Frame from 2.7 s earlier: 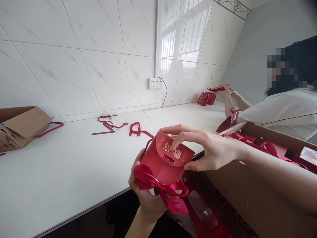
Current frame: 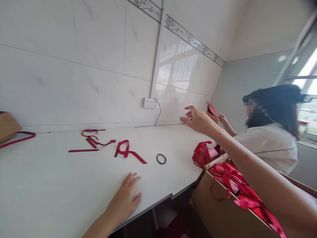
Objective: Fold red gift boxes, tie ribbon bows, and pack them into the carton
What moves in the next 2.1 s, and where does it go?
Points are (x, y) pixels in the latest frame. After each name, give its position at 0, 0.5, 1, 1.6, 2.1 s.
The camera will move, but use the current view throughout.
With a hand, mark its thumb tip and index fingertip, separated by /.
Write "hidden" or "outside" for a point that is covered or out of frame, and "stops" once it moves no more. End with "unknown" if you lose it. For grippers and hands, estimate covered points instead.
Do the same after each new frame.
long red satin ribbon: (125, 150) (125, 150) (125, 152) (105, 152) (105, 167)
left hand: (140, 191)/(142, 178) (90, 166)/(92, 164) (104, 165)/(108, 162) (95, 157)/(95, 163) (108, 163)/(107, 170)
right hand: (181, 117)/(185, 110) (112, 162)/(108, 165) (126, 156)/(128, 160) (122, 145)/(126, 152) (105, 162)/(108, 166)

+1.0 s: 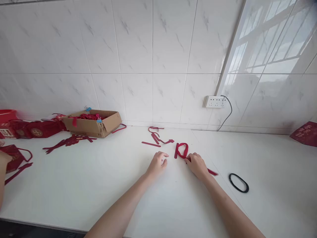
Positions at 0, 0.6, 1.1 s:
long red satin ribbon: (184, 153) (168, 149) (169, 164)
left hand: (166, 160)/(169, 159) (161, 151)/(160, 156) (171, 161)/(170, 167)
right hand: (185, 158)/(187, 162) (185, 146)/(187, 154) (169, 159)/(170, 163)

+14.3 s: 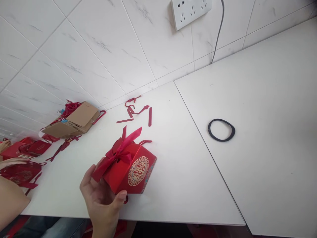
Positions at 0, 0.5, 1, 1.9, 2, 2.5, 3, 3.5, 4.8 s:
red gift box with round gold emblem and bow: (130, 168) (131, 164) (130, 153) (130, 153) (130, 153) (132, 155) (130, 155) (124, 156) (134, 133)
left hand: (124, 185)/(94, 166) (129, 186)/(103, 163) (77, 183)/(82, 181) (112, 131)/(120, 134) (111, 128)/(112, 139) (110, 155)/(110, 160) (113, 147)/(112, 149) (102, 150)/(108, 147) (126, 137)/(126, 145)

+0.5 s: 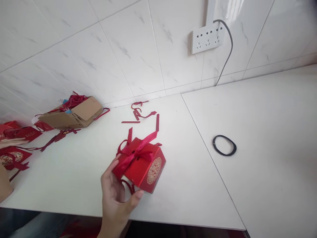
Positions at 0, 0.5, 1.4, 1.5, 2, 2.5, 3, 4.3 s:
red gift box with round gold emblem and bow: (142, 164) (141, 154) (141, 154) (141, 154) (143, 156) (141, 155) (136, 155) (146, 135)
left hand: (139, 184)/(117, 159) (98, 174)/(104, 173) (128, 130)/(132, 134) (126, 127)/(123, 138) (125, 153)/(121, 157) (129, 145)/(125, 147) (122, 146)/(123, 144) (139, 137)/(137, 145)

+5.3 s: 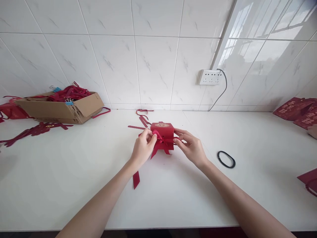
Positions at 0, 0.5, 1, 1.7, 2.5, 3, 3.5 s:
red gift box with round gold emblem and bow: (162, 138) (166, 137) (166, 140) (168, 137) stops
right hand: (175, 139)/(176, 146) (178, 133)/(179, 142) (177, 134)/(180, 144) (180, 131)/(182, 138) stops

